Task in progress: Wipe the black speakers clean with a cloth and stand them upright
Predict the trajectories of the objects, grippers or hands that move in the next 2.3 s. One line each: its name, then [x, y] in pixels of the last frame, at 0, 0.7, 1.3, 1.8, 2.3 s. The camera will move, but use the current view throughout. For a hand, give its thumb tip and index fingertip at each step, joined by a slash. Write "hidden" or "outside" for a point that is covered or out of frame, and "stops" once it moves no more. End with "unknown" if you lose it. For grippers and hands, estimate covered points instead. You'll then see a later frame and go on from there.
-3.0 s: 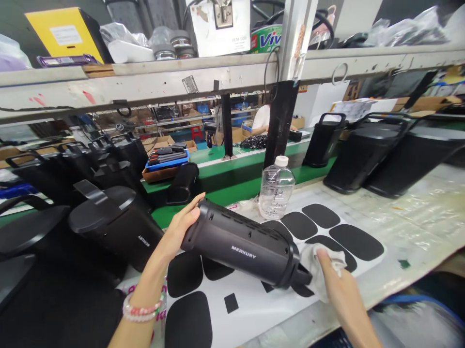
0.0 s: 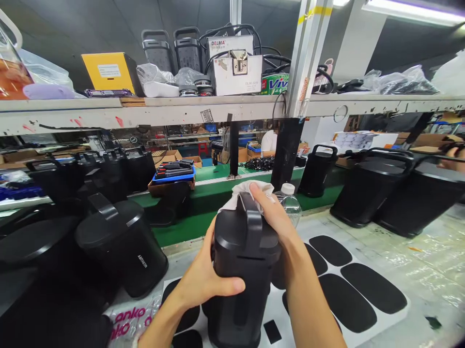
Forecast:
black Merkury speaker with handle: [241, 276] [226, 226] [247, 218] [236, 216] [226, 215]
white cloth: [246, 194] [265, 199] [340, 204] [296, 207] [263, 209]
left hand: [244, 281]/[221, 212] [223, 245]/[197, 206] [184, 230]/[169, 198] unknown
right hand: [250, 184]/[241, 194] [256, 181]/[251, 200] [314, 189]/[316, 188] unknown

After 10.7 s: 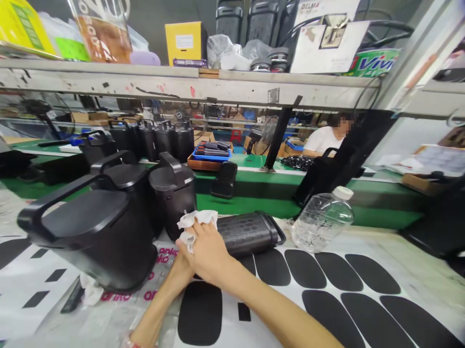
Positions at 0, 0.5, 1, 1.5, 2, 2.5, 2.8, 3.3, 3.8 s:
black Merkury speaker with handle: [237, 238] [234, 239] [234, 238] [248, 256] [252, 258] [252, 255] [245, 255] [246, 257] [256, 266]
white cloth: [196, 222] [290, 202] [302, 262] [282, 213] [321, 248] [228, 254] [314, 250] [323, 277] [327, 268]
right hand: [181, 246]/[181, 227] [276, 202]/[271, 200] [302, 245]/[295, 254] [273, 208]/[276, 219] [312, 234]/[304, 238] [213, 277]/[211, 244] [306, 253]/[304, 242] [322, 247]/[314, 259] [311, 255]/[303, 260]

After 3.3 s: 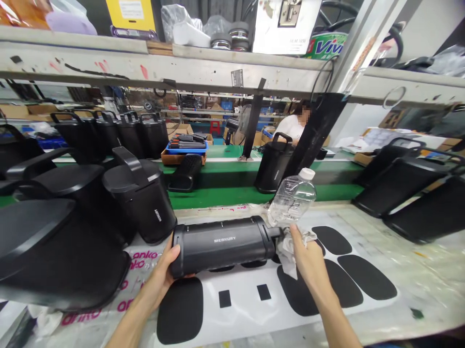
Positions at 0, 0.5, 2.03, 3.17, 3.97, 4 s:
black Merkury speaker with handle: [224, 246] [233, 252] [226, 259] [226, 248] [221, 248] [221, 249]
white cloth: [292, 249] [295, 241] [315, 162] hidden [261, 247] [261, 248]
left hand: [180, 241]/[179, 230] [177, 277]/[177, 226] [197, 284]/[180, 230] [186, 252]/[176, 226] [184, 247]/[176, 226] [184, 248]/[176, 226]
right hand: [290, 224]/[285, 236] [281, 232]/[276, 238] [309, 176]/[310, 180] unknown

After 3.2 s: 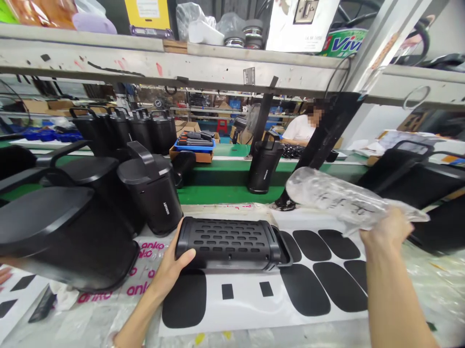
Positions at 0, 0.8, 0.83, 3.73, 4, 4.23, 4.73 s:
black Merkury speaker with handle: [231, 244] [226, 244] [226, 244] [260, 244] [258, 240] [254, 236] [237, 221]
white cloth: hidden [266, 245] [266, 246] [352, 203] [336, 194] [320, 184] [266, 197]
left hand: [192, 245]/[183, 220] [190, 240]/[183, 220] [191, 241]/[183, 220] [179, 247]/[186, 241] [177, 247]/[182, 239] [245, 268]/[214, 205] [240, 244]/[207, 190]

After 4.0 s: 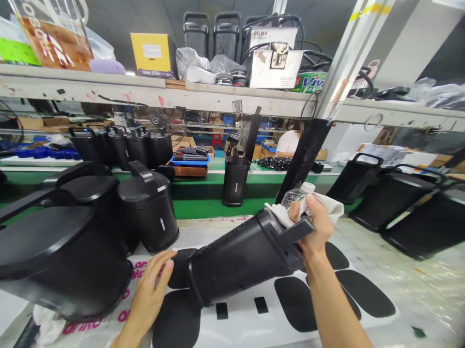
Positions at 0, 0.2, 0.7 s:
black Merkury speaker with handle: [249, 252] [245, 247] [231, 235]
white cloth: [311, 207] [296, 199] [253, 211]
left hand: [173, 265]/[177, 256] [239, 281]/[208, 220] [234, 258]/[202, 205]

